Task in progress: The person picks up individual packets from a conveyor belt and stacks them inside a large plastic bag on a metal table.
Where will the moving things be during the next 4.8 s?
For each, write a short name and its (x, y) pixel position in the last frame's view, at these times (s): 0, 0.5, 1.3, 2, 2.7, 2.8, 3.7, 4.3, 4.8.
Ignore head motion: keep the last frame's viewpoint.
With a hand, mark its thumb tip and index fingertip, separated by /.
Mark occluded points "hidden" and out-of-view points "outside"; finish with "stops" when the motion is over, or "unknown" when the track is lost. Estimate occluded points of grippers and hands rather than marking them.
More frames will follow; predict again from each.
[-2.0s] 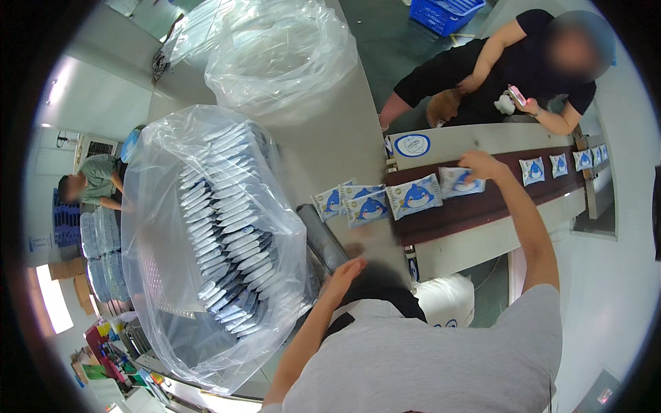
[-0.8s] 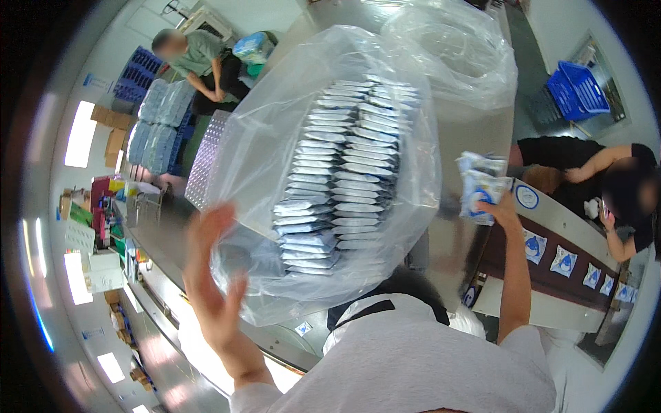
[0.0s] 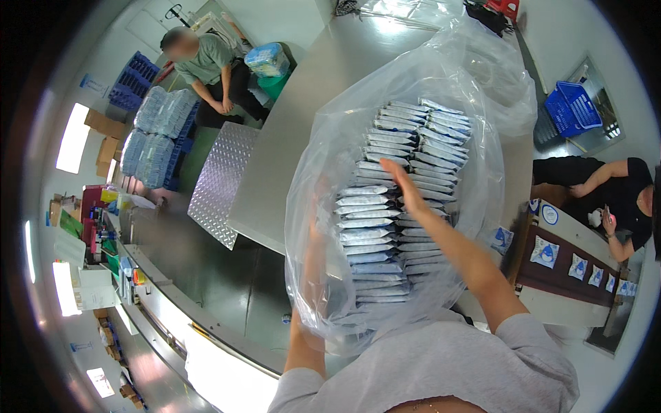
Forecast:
stack of blue and white packets: (501, 241) (501, 241) (501, 241) (500, 233) (480, 237) (485, 238) (401, 153) (366, 174) (364, 173)
left hand: (310, 184)/(319, 181) (323, 222)/(329, 220) (438, 298)/(438, 294) (469, 256)/(466, 259) (481, 271)/(479, 268) (486, 269)/(484, 263) (352, 189)/(323, 130) (311, 148)/(321, 143) (329, 225)/(334, 220)
right hand: (385, 178)/(373, 168) (413, 216)/(413, 207) (509, 254)/(508, 253) (512, 238)/(511, 225) (482, 232)/(478, 215) (487, 236)/(485, 219) (410, 179)/(418, 128) (353, 191)/(365, 150) (446, 226)/(451, 213)

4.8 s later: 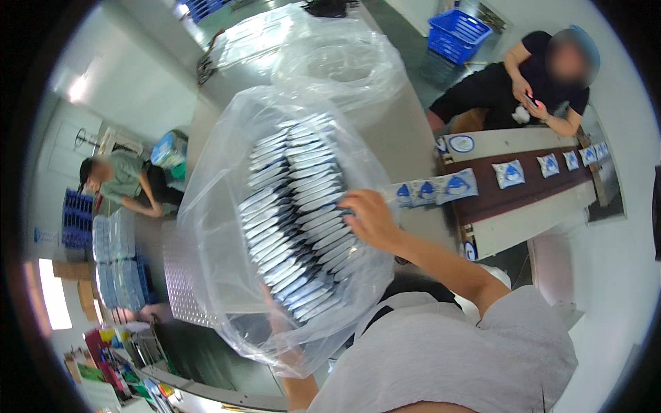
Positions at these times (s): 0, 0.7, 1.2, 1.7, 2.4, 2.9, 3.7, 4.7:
stack of blue and white packets: (429, 190) (429, 190) (417, 191) (403, 190) (421, 205) (267, 159) (254, 176) (254, 176)
left hand: (263, 268)/(268, 261) (384, 302)/(386, 298) (420, 220)/(415, 207) (430, 242)/(421, 231) (417, 229)/(381, 204) (199, 199)/(171, 188) (187, 261)/(192, 255) (371, 311)/(368, 309)
right hand: (348, 221)/(345, 207) (500, 172)/(495, 163) (429, 202)/(425, 182) (411, 194)/(395, 182) (440, 204)/(423, 176) (274, 174)/(263, 126) (279, 235)/(273, 204) (531, 164)/(526, 157)

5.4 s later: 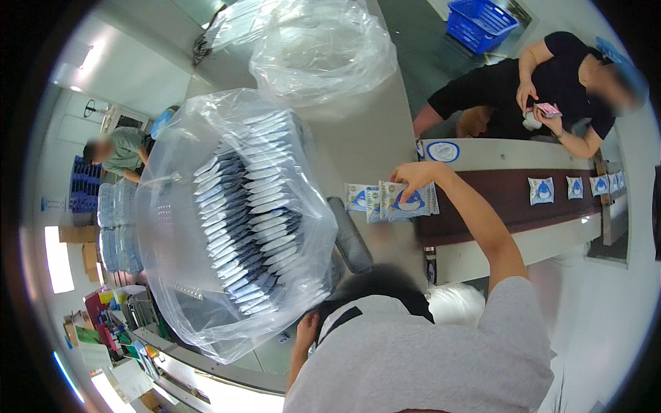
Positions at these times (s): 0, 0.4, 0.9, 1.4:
stack of blue and white packets: (398, 200) (388, 212) (382, 213) (221, 135)
large clear plastic bag of packets: (238, 219) (238, 219) (238, 219) (244, 206)
left hand: (318, 316)/(316, 312) (308, 323)/(309, 319) (125, 256)/(124, 250) (183, 114)/(181, 109)
right hand: (406, 201)/(401, 187) (395, 229)/(397, 202) (377, 234)/(394, 199) (231, 150)/(214, 117)

